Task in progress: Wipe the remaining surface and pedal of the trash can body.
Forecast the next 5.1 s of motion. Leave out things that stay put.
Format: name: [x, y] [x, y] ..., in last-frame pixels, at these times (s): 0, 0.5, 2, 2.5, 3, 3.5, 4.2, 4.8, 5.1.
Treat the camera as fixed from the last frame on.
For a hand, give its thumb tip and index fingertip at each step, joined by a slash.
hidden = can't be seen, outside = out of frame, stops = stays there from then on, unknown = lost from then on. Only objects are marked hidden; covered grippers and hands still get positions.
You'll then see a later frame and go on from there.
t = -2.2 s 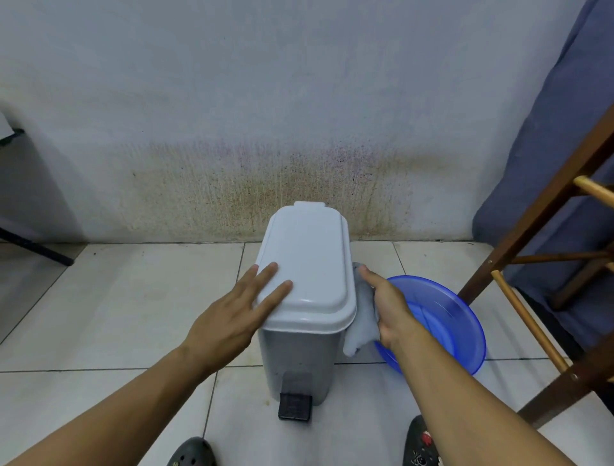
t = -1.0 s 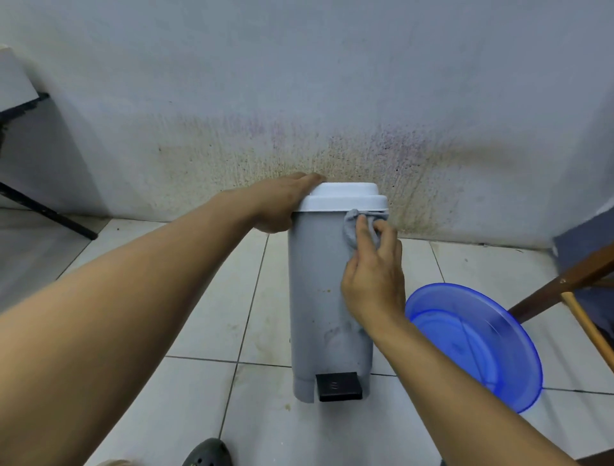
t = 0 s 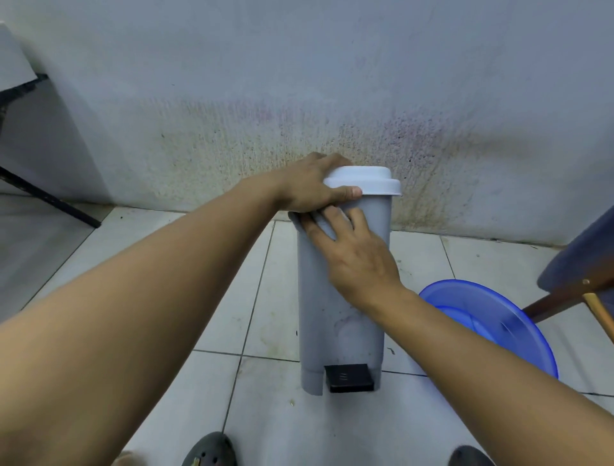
gray pedal trash can with white lid: [342, 281] [342, 270] [343, 277] [341, 280] [342, 273] [344, 274] [343, 270] [344, 264] [346, 265]
gray cleaning cloth: [317, 221] [300, 303] [381, 241] [318, 222] [363, 277] [356, 333] [294, 254] [286, 325] [290, 355]
left hand: [359, 190]/[352, 164] [352, 182]/[347, 164] [347, 172]/[349, 163] [344, 174]/[347, 163] [346, 172]/[347, 163] [348, 171]/[347, 161] [345, 170]/[345, 162] [356, 176]/[349, 163] [355, 176]/[349, 162]
right hand: [340, 239]/[306, 209] [325, 312]/[305, 302] [391, 246]/[389, 202] [338, 253]/[320, 212] [385, 247]/[394, 237] [407, 306]/[403, 302] [320, 270]/[301, 243] [318, 341]/[316, 343] [322, 377]/[301, 360]

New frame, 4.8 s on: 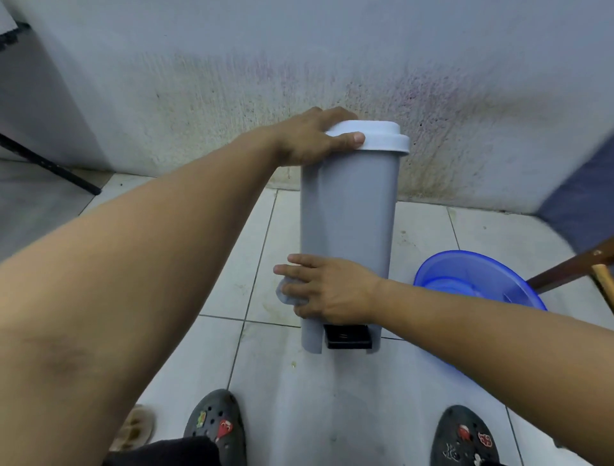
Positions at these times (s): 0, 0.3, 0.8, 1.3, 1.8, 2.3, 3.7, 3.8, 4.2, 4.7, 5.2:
gray pedal trash can with white lid: [347, 231] [349, 231] [362, 233] stops
gray cleaning cloth: [288, 291] [291, 320] [315, 317] [315, 315] [371, 300] [393, 291] [383, 376] [384, 380] [377, 377] [412, 317] [319, 263]
left hand: [363, 135]/[356, 122] [362, 135]/[356, 121] [372, 140]/[366, 122] [373, 157]/[371, 124] [370, 156]/[368, 122] [381, 147]/[364, 125] [376, 148]/[362, 122] [380, 149]/[365, 124] [379, 149]/[366, 123] [370, 143]/[355, 120] [376, 147]/[363, 124]
right hand: [320, 307]/[318, 309] [323, 341]/[303, 325] [331, 322]/[322, 316] [361, 335]/[328, 325] [400, 312]/[399, 315] [388, 298]/[378, 264] [396, 348]/[390, 335] [392, 360]/[388, 346] [395, 353]/[385, 336] [421, 310]/[420, 296] [337, 293]/[323, 272]

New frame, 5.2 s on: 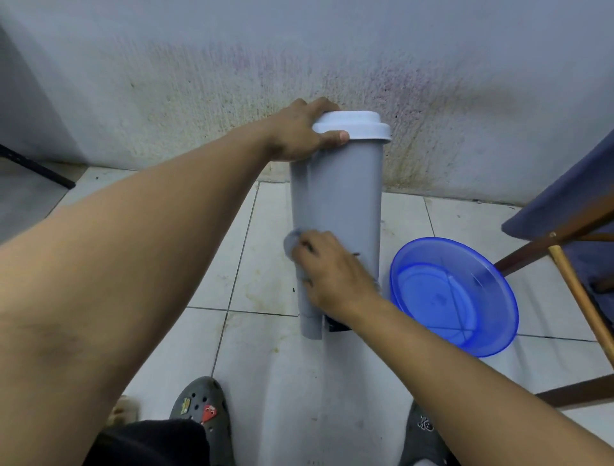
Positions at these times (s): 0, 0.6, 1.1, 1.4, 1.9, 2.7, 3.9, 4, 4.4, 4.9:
gray cleaning cloth: [296, 248] [345, 291] [313, 253] [339, 176] [313, 176] [307, 250] [356, 236] [353, 222] [343, 182] [364, 265]
left hand: [347, 135]/[336, 113] [343, 135]/[336, 112] [346, 138]/[341, 112] [345, 132]/[341, 112] [344, 128]/[342, 113] [343, 128]/[343, 110] [347, 134]/[346, 115] [347, 134]/[346, 114] [347, 131]/[346, 113] [353, 149]/[348, 118]
right hand: [314, 277]/[300, 257] [299, 336]/[308, 342] [331, 260]/[317, 254] [346, 189]/[339, 176] [309, 188]/[310, 172] [310, 248]/[302, 240] [388, 185]/[393, 178] [377, 169]/[394, 159] [327, 204]/[336, 168] [359, 264]/[366, 242]

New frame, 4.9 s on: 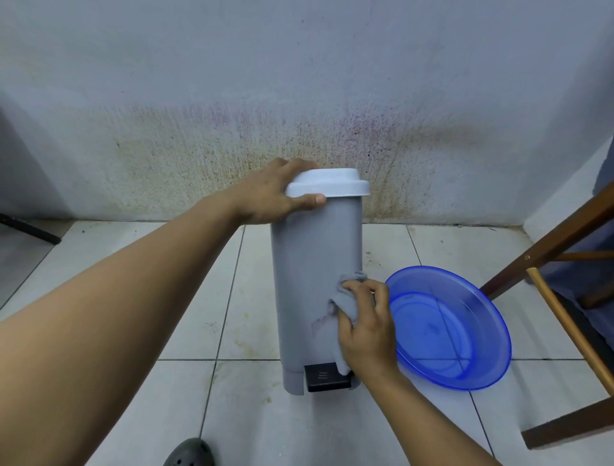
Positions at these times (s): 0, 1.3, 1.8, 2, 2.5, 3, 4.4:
gray pedal trash can with white lid: [319, 275] [311, 261] [311, 257] [289, 257] [290, 265] [293, 253] [293, 253]
gray cleaning cloth: [345, 306] [352, 317] [361, 310] [359, 309] [372, 281] [317, 318] [407, 356]
left hand: [322, 198]/[317, 167] [290, 292]/[303, 248] [304, 289]/[309, 234] [337, 283]/[314, 239] [312, 260]/[320, 232] [310, 240]/[315, 217] [382, 345]/[380, 341]
right hand: [340, 305]/[344, 283] [376, 250]/[371, 272] [388, 244]/[379, 263] [386, 252]/[379, 260] [368, 264]/[383, 252] [320, 264]/[310, 262] [423, 353]/[434, 345]

